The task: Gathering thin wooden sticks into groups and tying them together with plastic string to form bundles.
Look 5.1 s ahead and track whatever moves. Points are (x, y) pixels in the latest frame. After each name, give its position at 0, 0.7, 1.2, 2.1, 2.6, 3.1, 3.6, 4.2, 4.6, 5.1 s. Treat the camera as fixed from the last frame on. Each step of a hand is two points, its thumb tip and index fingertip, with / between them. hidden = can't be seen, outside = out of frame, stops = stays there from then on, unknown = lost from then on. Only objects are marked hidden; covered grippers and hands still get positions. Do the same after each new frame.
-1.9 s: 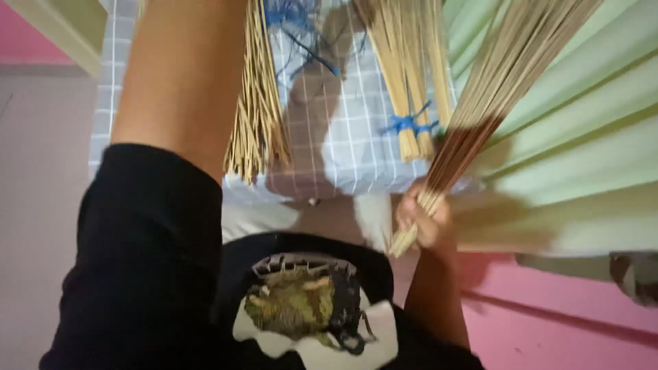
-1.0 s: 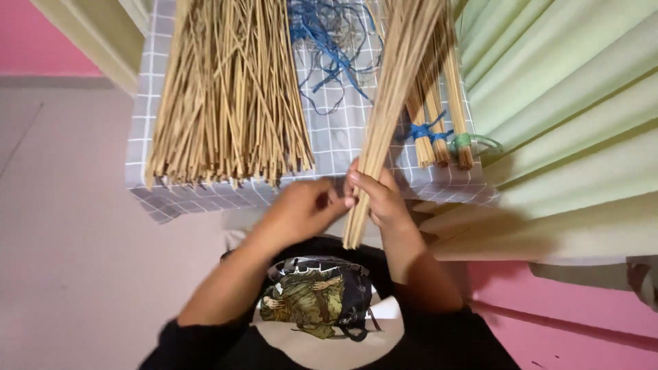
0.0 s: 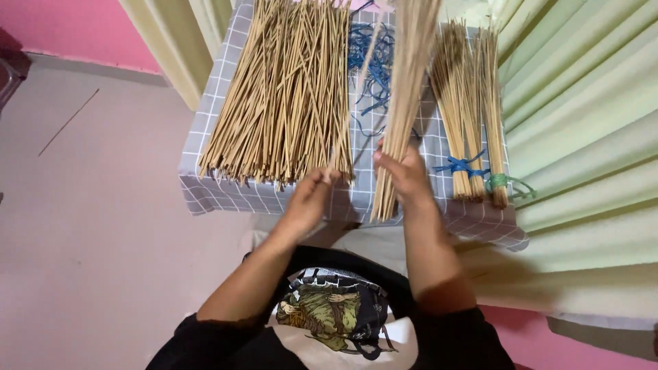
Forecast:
bunch of thin wooden sticks: (406, 92) (417, 106) (413, 105) (428, 108) (430, 111) (427, 115) (431, 114) (414, 115) (424, 118) (433, 117)
left hand: (327, 181)/(340, 178) (308, 136)/(306, 130) (376, 181)/(375, 182) (316, 148)/(323, 148) (275, 130)/(266, 112) (276, 137)/(270, 135) (380, 175)/(372, 174) (365, 160)/(377, 171) (295, 127)/(280, 122) (383, 211)/(375, 222)
right hand: (376, 151)/(381, 142) (378, 148)/(386, 141) (380, 149)/(387, 140) (393, 143)/(395, 137) (395, 141)/(399, 135) (395, 142)/(398, 136) (403, 135)/(398, 143) (385, 147)/(387, 141) (392, 142)/(394, 139) (407, 134)/(403, 144)

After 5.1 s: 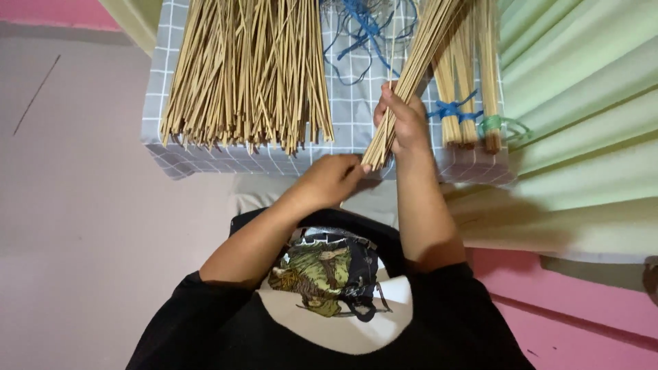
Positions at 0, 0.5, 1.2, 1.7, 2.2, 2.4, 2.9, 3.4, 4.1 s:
bunch of thin wooden sticks: (416, 64) (419, 72) (430, 68) (429, 63) (399, 68) (407, 70) (409, 65) stops
left hand: (365, 173)/(358, 186) (289, 208)/(285, 221) (129, 119)/(135, 100) (293, 86)/(290, 80) (364, 137)/(363, 139) (340, 118)/(343, 120) (237, 85)/(236, 70) (366, 129)/(359, 129) (294, 89)/(292, 90)
right hand: (388, 86)/(385, 98) (389, 90)/(390, 91) (394, 91)/(398, 86) (386, 92)/(389, 93) (363, 99)/(370, 96) (371, 99)/(375, 95) (374, 101)/(376, 95) (373, 96)/(376, 94) (375, 100)/(375, 87)

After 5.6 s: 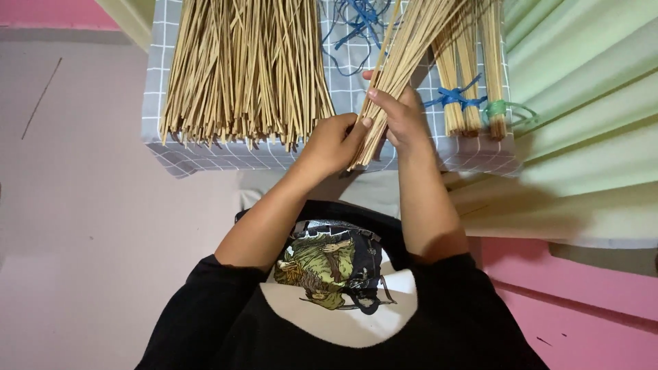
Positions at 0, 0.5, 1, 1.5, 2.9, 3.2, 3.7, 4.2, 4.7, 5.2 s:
bunch of thin wooden sticks: (403, 64) (405, 59) (414, 58) (416, 56) (398, 69) (406, 67) (409, 57) (402, 51) (403, 64) (408, 53)
thin wooden stick: (381, 57) (364, 51) (368, 54) hidden hidden hidden hidden hidden hidden hidden
left hand: (367, 125)/(359, 143) (364, 123)/(358, 140) (355, 122)/(353, 137) (225, 56)/(228, 47) (352, 114)/(347, 125) (297, 88)/(303, 89) (245, 80)/(233, 75) (361, 137)/(357, 138) (354, 118)/(349, 132) (238, 46)/(235, 62)
right hand: (369, 89)/(371, 73) (368, 95)/(375, 73) (372, 97)/(374, 79) (374, 95)/(373, 78) (368, 100)/(367, 81) (373, 98)/(370, 79) (369, 98)/(366, 81) (360, 99)/(361, 82) (371, 95)/(374, 80) (371, 93)/(368, 77)

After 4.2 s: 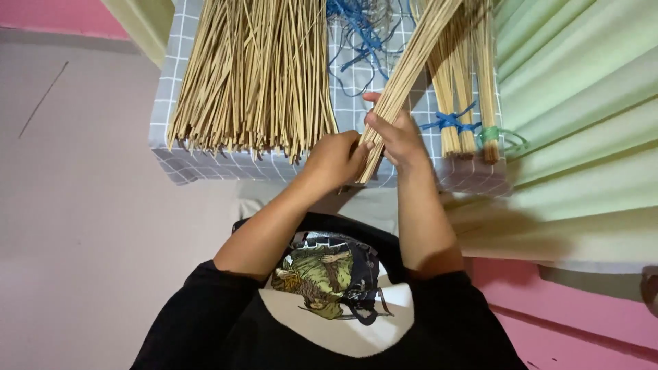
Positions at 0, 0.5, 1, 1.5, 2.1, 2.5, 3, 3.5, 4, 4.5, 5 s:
bunch of thin wooden sticks: (406, 72) (407, 84) (411, 74) (407, 76) (412, 81) (411, 72) (410, 76) (396, 83) (407, 77) stops
left hand: (365, 150)/(360, 150) (359, 132)/(353, 144) (252, 59)/(248, 74) (372, 142)/(360, 149) (345, 123)/(344, 133) (242, 82)/(244, 71) (374, 152)/(367, 157) (360, 132)/(360, 145) (234, 87)/(240, 78) (348, 139)/(337, 137) (370, 144)/(371, 160)
right hand: (365, 114)/(366, 98) (376, 110)/(378, 97) (375, 109)/(372, 94) (377, 102)/(372, 97) (384, 102)/(378, 95) (380, 102)/(376, 96) (385, 100)/(374, 101) (373, 107)/(375, 110) (382, 99)/(384, 102) (389, 95)/(380, 102) (377, 101)/(376, 99)

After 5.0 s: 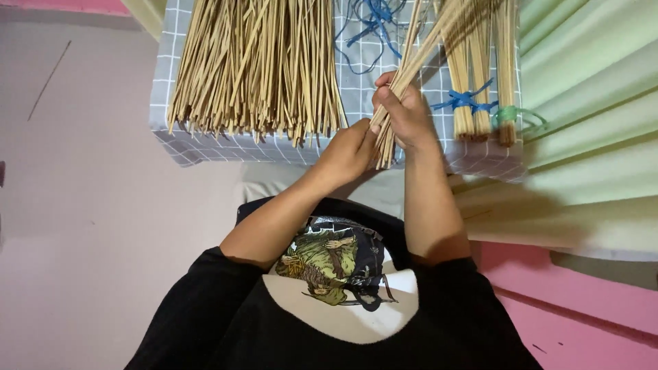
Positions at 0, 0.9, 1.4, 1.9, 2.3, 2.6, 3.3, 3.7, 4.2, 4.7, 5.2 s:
bunch of thin wooden sticks: (411, 62) (419, 68) (419, 61) (404, 55) (401, 72) (409, 72) (416, 71) (409, 73) (408, 75) (415, 79) (415, 67)
thin wooden stick: hidden hidden hidden hidden (351, 55) (381, 64) hidden hidden hidden hidden hidden
left hand: (376, 130)/(376, 146) (278, 82)/(278, 87) (246, 80)/(237, 84) (380, 134)/(372, 143) (371, 127)/(365, 134) (360, 124)/(366, 137) (255, 77)/(247, 81) (373, 121)/(361, 126) (370, 118)/(370, 125) (255, 79)/(261, 68) (259, 73)/(255, 80)
right hand: (383, 84)/(382, 82) (391, 83)/(387, 98) (390, 85)/(389, 96) (383, 90)/(381, 101) (377, 96)/(383, 98) (395, 85)/(388, 93) (397, 81)/(390, 85) (397, 81)/(386, 89) (386, 91)/(383, 89) (401, 81)/(396, 85) (398, 83)/(392, 87)

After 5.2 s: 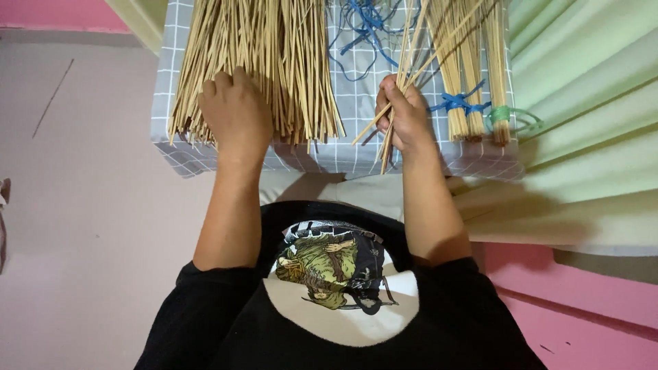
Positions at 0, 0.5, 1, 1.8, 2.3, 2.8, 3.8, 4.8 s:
bunch of thin wooden sticks: (405, 67) (391, 70) (401, 70) (391, 79) (397, 73) (398, 69) (399, 70) (367, 46)
thin wooden stick: (424, 66) (420, 66) (369, 101) hidden hidden hidden hidden hidden
thin wooden stick: hidden hidden hidden (389, 62) (269, 45) (254, 36) hidden hidden
left hand: (251, 81)/(247, 87) (372, 138)/(367, 141) (363, 130)/(370, 133) (363, 131)/(365, 138) (267, 79)/(266, 87) (236, 78)/(236, 94) (230, 87)/(227, 95) (221, 104)/(217, 100)
right hand: (389, 83)/(384, 87) (388, 88)/(374, 96) (400, 76)/(390, 76) (378, 94)/(370, 89) (387, 80)/(379, 82) (385, 83)/(378, 84) (385, 83)/(380, 86) (357, 66)/(361, 32)

